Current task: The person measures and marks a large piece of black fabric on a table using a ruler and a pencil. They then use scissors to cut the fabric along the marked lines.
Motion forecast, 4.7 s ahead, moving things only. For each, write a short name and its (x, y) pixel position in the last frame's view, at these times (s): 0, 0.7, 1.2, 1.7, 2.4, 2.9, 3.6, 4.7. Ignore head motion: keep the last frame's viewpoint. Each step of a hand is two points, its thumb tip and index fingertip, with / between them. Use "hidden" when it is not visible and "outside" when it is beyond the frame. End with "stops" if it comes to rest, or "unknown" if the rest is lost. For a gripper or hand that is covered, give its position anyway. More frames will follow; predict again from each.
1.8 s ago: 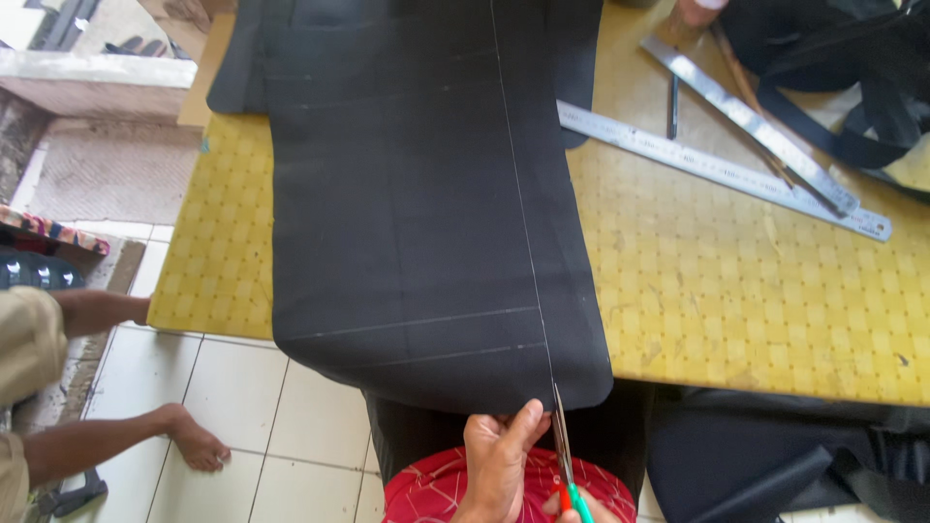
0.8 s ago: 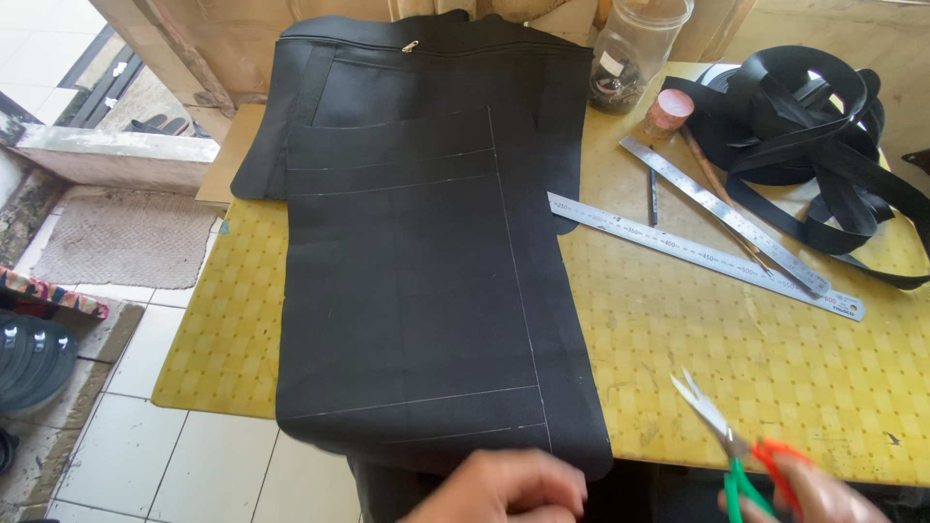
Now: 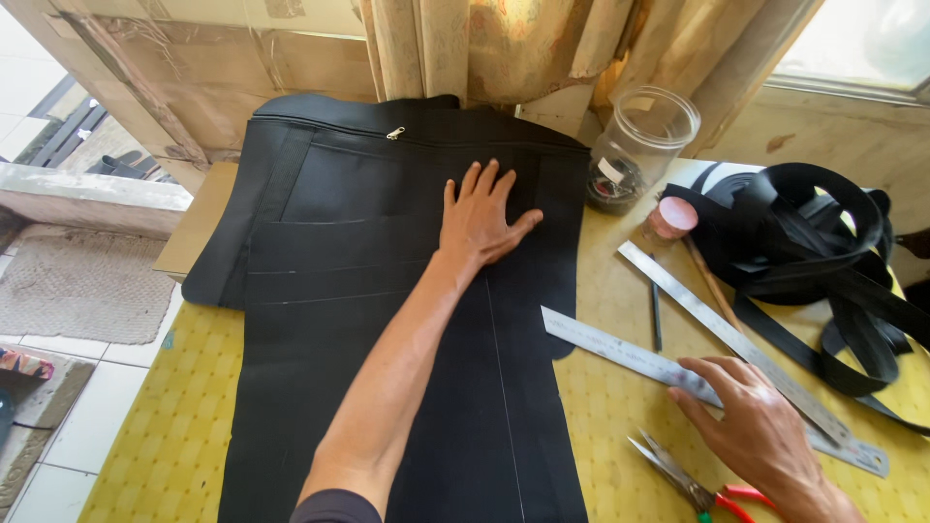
black fabric piece with chalk lines: (400, 400) (381, 327) (381, 313) (381, 365) (385, 418) (353, 435) stops
black fabric panel with zipper: (392, 189) (392, 189) (392, 189) (392, 189) (387, 203) (440, 235) (426, 243) (426, 243)
short steel ruler: (731, 340) (731, 340) (731, 340) (731, 340) (731, 340) (731, 340) (703, 315) (710, 310)
left hand: (540, 210)/(512, 171) (534, 234)/(511, 197) (538, 234)/(511, 197) (539, 243)/(510, 202) (335, 489)/(291, 451) (530, 448)/(500, 377) (585, 395)/(603, 374) (583, 395)/(588, 392)
right hand: (674, 394)/(680, 364) (646, 336)/(658, 314) (645, 343)/(656, 323) (634, 335)/(648, 309) (569, 194)/(579, 208) (612, 349)/(612, 341) (720, 354)/(730, 321) (705, 305)/(742, 282)

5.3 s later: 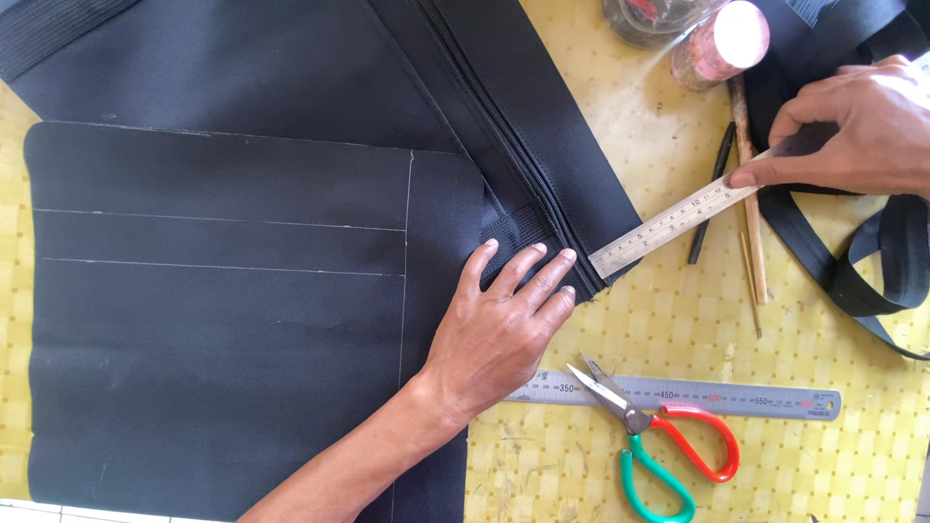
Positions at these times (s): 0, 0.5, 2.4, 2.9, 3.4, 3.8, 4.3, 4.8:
short steel ruler: (734, 189) (736, 187) (694, 385) (626, 455) (615, 456) stops
left hand: (553, 312)/(562, 302) (555, 311)/(564, 301) (420, 297)/(433, 290) outside/(417, 497) outside/(417, 494) outside/(416, 488) stops
right hand: (737, 180)/(790, 155) (742, 177)/(790, 158) (726, 392)/(762, 411) (588, 452)/(637, 459) (585, 453)/(629, 459) (578, 450)/(627, 459) stops

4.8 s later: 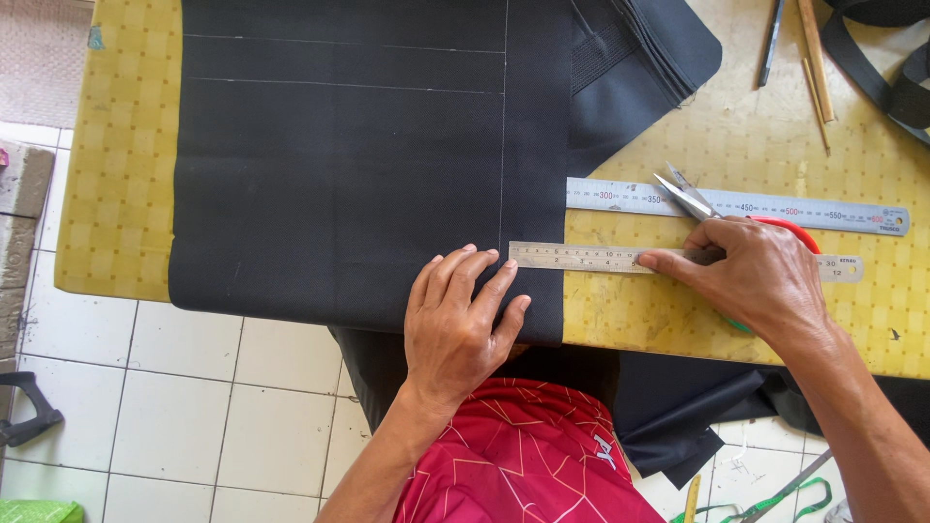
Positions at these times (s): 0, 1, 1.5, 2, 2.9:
short steel ruler: (684, 261) (857, 236) (881, 255) stops
right hand: (646, 258)/(692, 270) (863, 248)/(865, 256) (863, 266)/(907, 262) (858, 269)/(903, 266) (858, 260)/(905, 249)

